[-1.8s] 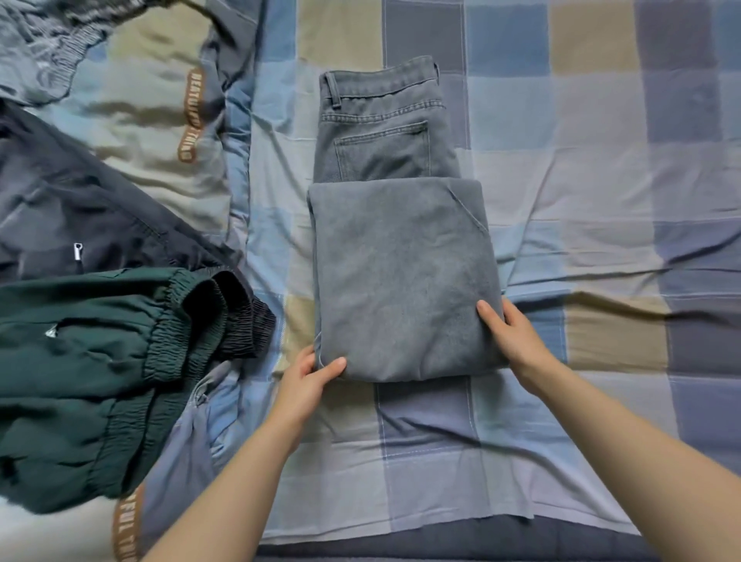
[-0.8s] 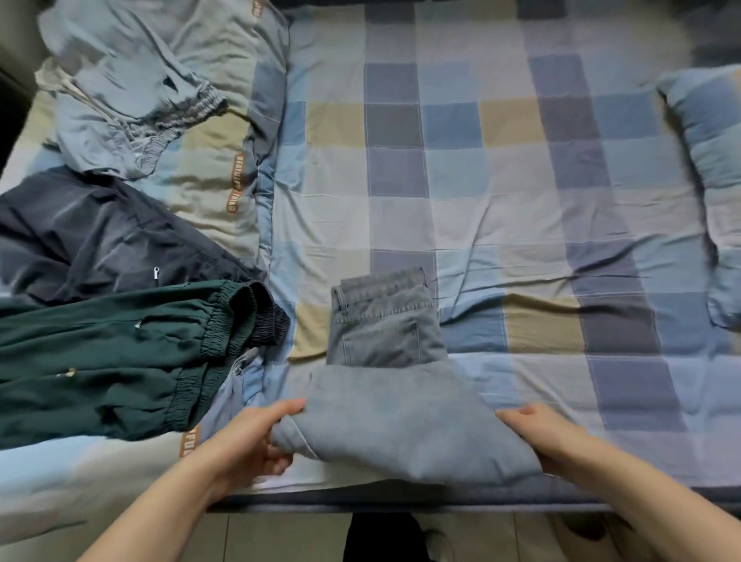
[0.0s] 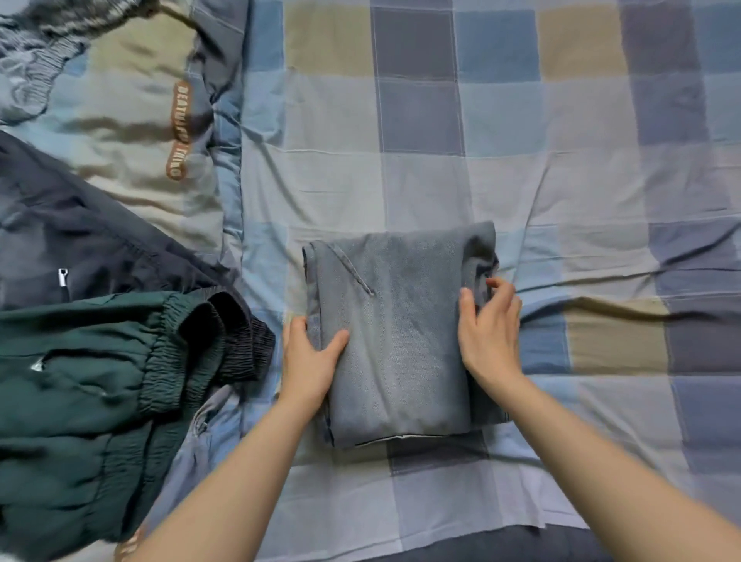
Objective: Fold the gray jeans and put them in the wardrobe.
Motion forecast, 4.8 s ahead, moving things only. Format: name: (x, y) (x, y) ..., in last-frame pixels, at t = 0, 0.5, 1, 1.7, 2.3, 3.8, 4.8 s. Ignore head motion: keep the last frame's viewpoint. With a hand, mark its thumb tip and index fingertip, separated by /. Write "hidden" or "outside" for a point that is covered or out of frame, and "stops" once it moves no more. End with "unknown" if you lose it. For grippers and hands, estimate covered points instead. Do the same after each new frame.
gray jeans: (399, 336) (407, 330) (418, 338) (425, 347) (534, 486) hidden hidden
left hand: (348, 335)/(319, 325) (333, 350)/(316, 351) (334, 381)/(320, 414) (342, 320)/(315, 328) (354, 351)/(384, 370) unknown
right hand: (464, 291)/(485, 286) (459, 348)/(476, 340) (493, 380)/(495, 388) (474, 300)/(503, 301) (544, 373)/(522, 402) unknown

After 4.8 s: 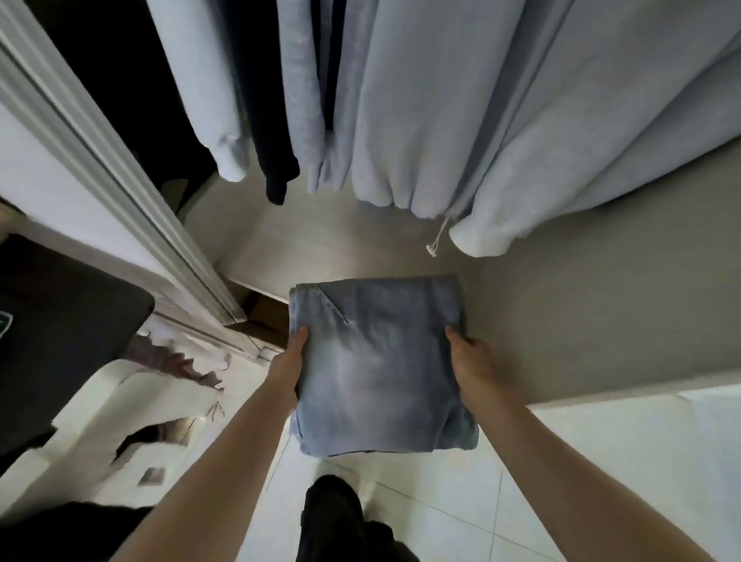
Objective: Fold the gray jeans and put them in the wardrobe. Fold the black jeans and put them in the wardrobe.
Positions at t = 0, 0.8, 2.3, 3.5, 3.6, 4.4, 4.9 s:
gray jeans: (380, 366) (406, 284) (379, 395) hidden hidden hidden hidden
black jeans: (64, 535) hidden (40, 552) outside outside outside hidden
left hand: (308, 321)/(313, 348) (368, 321)/(357, 312) outside unknown
right hand: (449, 324)/(447, 344) (445, 346)/(467, 335) (17, 544)/(54, 493) unknown

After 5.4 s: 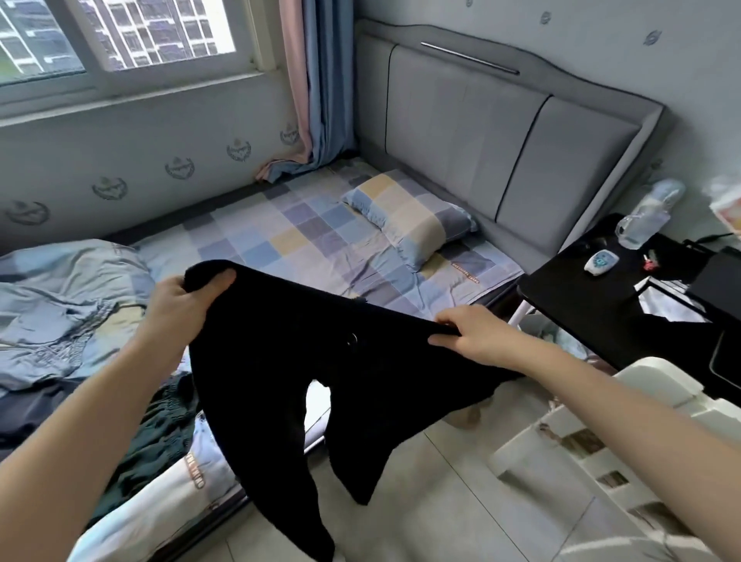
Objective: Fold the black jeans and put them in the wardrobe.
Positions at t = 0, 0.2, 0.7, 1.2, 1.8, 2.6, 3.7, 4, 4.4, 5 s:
black jeans: (330, 359) (305, 367) (282, 353) (302, 269) (289, 257) (303, 335) (275, 329) (283, 334) (302, 340) (301, 330)
left hand: (228, 271)/(229, 281) (202, 281)/(202, 290) (148, 300)/(170, 303) (179, 243)/(186, 253) (174, 217)/(182, 222) (249, 379)/(245, 383) (225, 355)/(225, 355) (229, 367)/(228, 367) (255, 370)/(238, 356) (329, 342)/(324, 327)
right hand: (428, 339)/(449, 340) (455, 316)/(453, 310) (396, 218)/(389, 242) (374, 183)/(367, 187) (306, 161)/(303, 166) (304, 310)/(305, 313) (225, 277)/(225, 278) (225, 293)/(229, 288) (330, 288)/(339, 284) (349, 289)/(349, 291)

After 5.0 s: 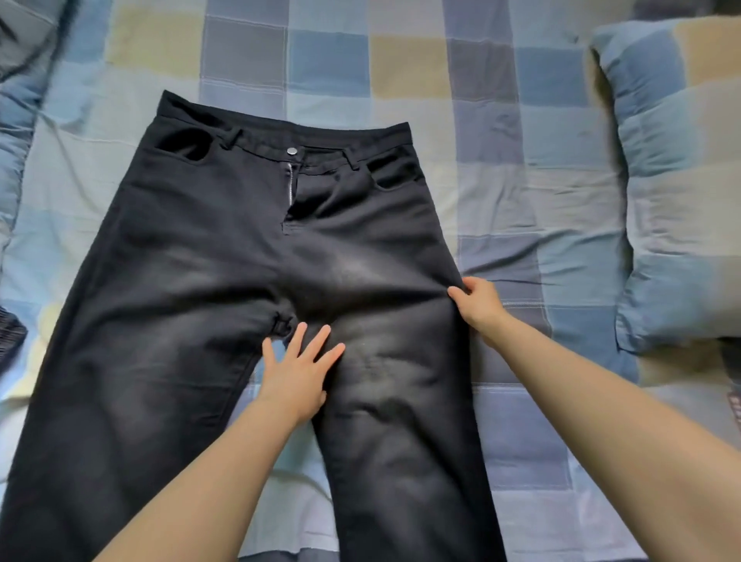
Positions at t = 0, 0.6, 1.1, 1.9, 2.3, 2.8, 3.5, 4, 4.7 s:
black jeans: (289, 307) (270, 305) (208, 310) (157, 337) (173, 296) (207, 296) (204, 294) (215, 280) (192, 322)
left hand: (322, 385)/(339, 337) (361, 299)/(369, 292) (308, 305)/(320, 314) (74, 406)/(87, 399) (85, 368)/(93, 331) (128, 244)/(139, 241) (128, 185)/(139, 196) (136, 179)/(147, 165) (113, 372)/(104, 356)
right hand: (452, 289)/(448, 290) (434, 275)/(408, 276) (310, 230)/(306, 230) (229, 187)/(288, 187) (248, 112)/(261, 115) (270, 237)/(306, 253) (262, 145)/(286, 134) (271, 86)/(283, 90) (278, 324)/(299, 320)

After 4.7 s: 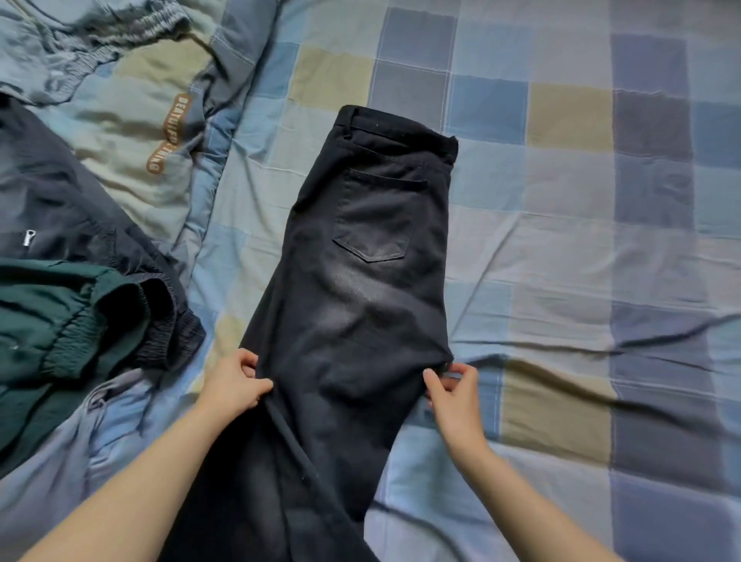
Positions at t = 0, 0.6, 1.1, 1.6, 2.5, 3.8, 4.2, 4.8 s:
black jeans: (342, 353) (329, 400) (301, 440) (305, 425) (300, 406) (314, 390) (310, 392) (289, 442)
left hand: (268, 388)/(261, 371) (287, 501)/(287, 504) (204, 549)/(203, 556) outside outside (268, 356)/(263, 352) (220, 421)/(213, 436) outside
right hand: (426, 372)/(443, 369) outside outside outside outside (397, 381)/(400, 395) (364, 503)/(363, 514) outside

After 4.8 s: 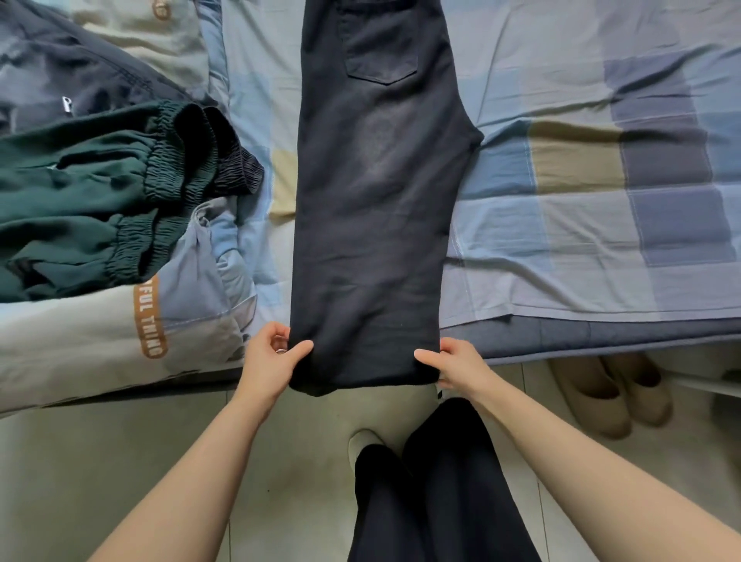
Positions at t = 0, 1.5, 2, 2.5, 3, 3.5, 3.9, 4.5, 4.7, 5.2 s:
black jeans: (376, 209) (428, 343) (441, 311) (413, 197) (401, 197) (401, 207) (401, 204) (405, 215) (407, 217) (413, 179)
left hand: (309, 345)/(297, 344) outside outside (308, 266)/(321, 276) (362, 402)/(367, 390) (351, 317)/(352, 324) (340, 297)/(329, 294) (363, 416)/(351, 426) (356, 421)/(338, 429) (354, 299)/(367, 312)
right hand: (414, 357)/(417, 353) outside (581, 498)/(561, 527) (518, 267)/(507, 270) (458, 314)/(450, 312) (447, 241)/(450, 248) (466, 258)/(480, 260) (483, 391)/(488, 399) (489, 401)/(494, 403) (519, 190)/(514, 192)

